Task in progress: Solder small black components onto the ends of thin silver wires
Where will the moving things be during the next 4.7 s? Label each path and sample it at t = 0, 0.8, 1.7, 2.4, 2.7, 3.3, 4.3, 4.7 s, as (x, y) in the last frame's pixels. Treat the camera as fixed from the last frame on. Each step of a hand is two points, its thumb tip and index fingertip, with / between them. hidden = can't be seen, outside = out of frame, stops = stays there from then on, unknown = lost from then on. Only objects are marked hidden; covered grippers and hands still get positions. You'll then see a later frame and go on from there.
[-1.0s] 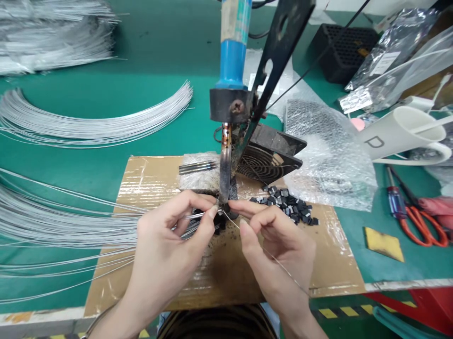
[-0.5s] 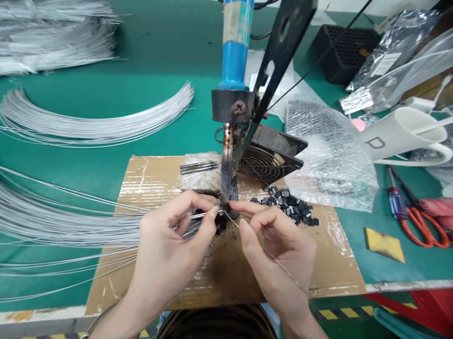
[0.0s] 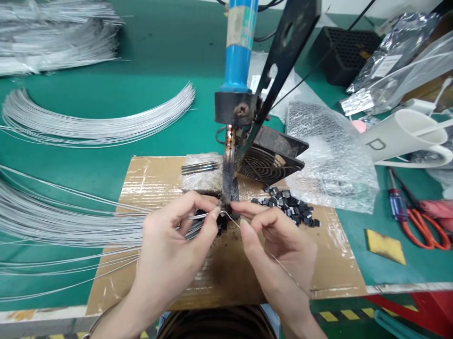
thin solder wire: (268, 253) (267, 252) (267, 256) (266, 256) (266, 257) (266, 256) (313, 258) (317, 257)
silver wires with black component attached: (112, 202) (110, 202) (112, 203) (111, 203) (110, 203) (109, 203) (88, 217) hidden
left hand: (216, 213)/(218, 217) (214, 213)/(218, 217) (215, 214)/(220, 218) (214, 214)/(219, 218) (214, 214)/(220, 220) (212, 215)/(219, 222) (185, 233)/(195, 231) (179, 225)/(184, 218)
right hand: (241, 224)/(247, 240) (240, 223)/(246, 239) (240, 224)/(244, 240) (239, 223)/(241, 238) (240, 223)/(242, 237) (237, 224)/(239, 236) (287, 219)/(291, 231) (292, 222)/(295, 233)

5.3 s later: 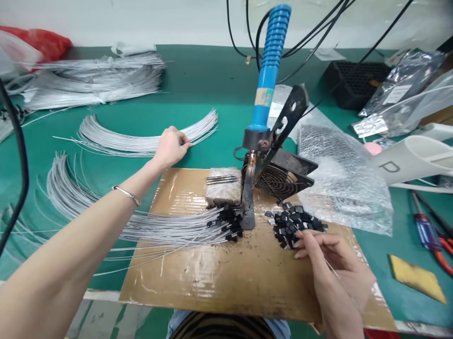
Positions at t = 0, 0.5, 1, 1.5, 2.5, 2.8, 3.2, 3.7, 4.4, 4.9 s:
thin solder wire: (333, 269) (330, 269) (317, 280) (317, 284) (261, 279) (257, 281) (269, 270) (274, 269) stops
small bunch of thin silver wires: hidden (144, 148) (119, 185) (137, 151) (135, 217) (142, 217) (147, 212) (151, 214) stops
left hand: (193, 139)/(189, 132) (180, 139)/(177, 140) (171, 206)/(164, 214) (175, 139)/(174, 144) (187, 240)/(178, 253) (212, 258)/(215, 250) (230, 249)/(224, 268) (230, 245)/(227, 256) (233, 250)/(229, 268) (231, 250)/(230, 264)
right hand: (305, 234)/(307, 244) (302, 236)/(306, 245) (298, 247)/(291, 258) (295, 249)/(289, 260) (231, 254)/(235, 273) (231, 258)/(233, 278) (253, 245)/(252, 266) (249, 246)/(235, 244) (244, 254)/(239, 259) (247, 253)/(239, 256)

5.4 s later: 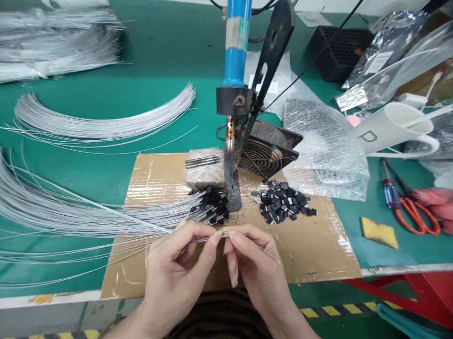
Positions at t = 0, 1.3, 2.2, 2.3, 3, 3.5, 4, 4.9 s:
thin solder wire: (258, 247) (263, 249) (264, 241) (264, 241) (263, 246) (263, 251) (312, 247) (293, 242)
left hand: (214, 237)/(216, 247) (216, 238)/(220, 243) (216, 238)/(220, 246) (217, 238)/(221, 244) (218, 239)/(222, 241) (219, 237)/(221, 239) (214, 228)/(215, 230) (215, 228)/(213, 233)
right hand: (231, 233)/(225, 236) (231, 236)/(228, 236) (235, 236)/(230, 242) (236, 234)/(231, 241) (236, 233)/(230, 236) (235, 232)/(230, 238) (282, 222)/(276, 219) (252, 221)/(257, 222)

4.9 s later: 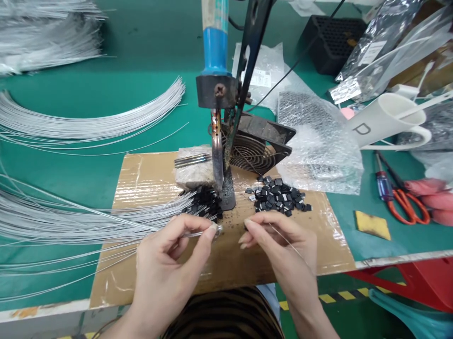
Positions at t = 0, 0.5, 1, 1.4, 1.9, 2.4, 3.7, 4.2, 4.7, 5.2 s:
thin solder wire: (287, 241) (270, 245) (273, 256) (255, 235) (255, 236) (252, 228) (255, 229) stops
small bunch of thin silver wires: (106, 214) (110, 212) (110, 210) (108, 210) (114, 200) (113, 197) (110, 194) (108, 193) stops
small black component: (247, 226) (226, 232) (228, 227) (225, 216) (222, 204) (220, 198) stops
left hand: (207, 229)/(206, 234) (217, 233)/(217, 245) (215, 229)/(216, 239) (214, 217)/(214, 225) (213, 206)/(213, 213) (210, 201)/(211, 206) stops
right hand: (245, 221)/(250, 222) (227, 224)/(229, 230) (250, 224)/(229, 213) (259, 222)/(253, 241) (236, 218)/(242, 231) (236, 212)/(241, 225) (235, 211)/(241, 223) stops

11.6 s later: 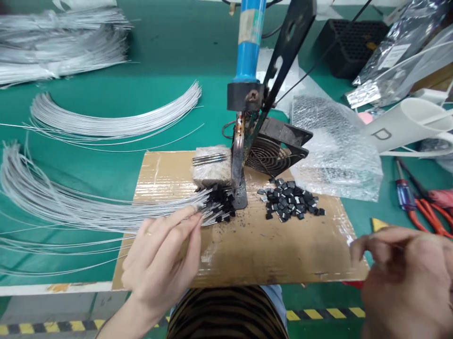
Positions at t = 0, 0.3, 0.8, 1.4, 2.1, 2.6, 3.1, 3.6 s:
thin solder wire: hidden hidden (282, 248) (305, 237) (297, 234) (286, 243) (262, 247) (257, 246)
small bunch of thin silver wires: hidden hidden hidden hidden (103, 134) (88, 171) (119, 202) (121, 201)
left hand: (196, 222)/(203, 222) (198, 220)/(201, 209) (251, 265)/(238, 301) (181, 138)/(170, 125) (148, 109)/(147, 109) (160, 204)/(149, 215) (183, 223)/(175, 240) (220, 239)/(219, 248)

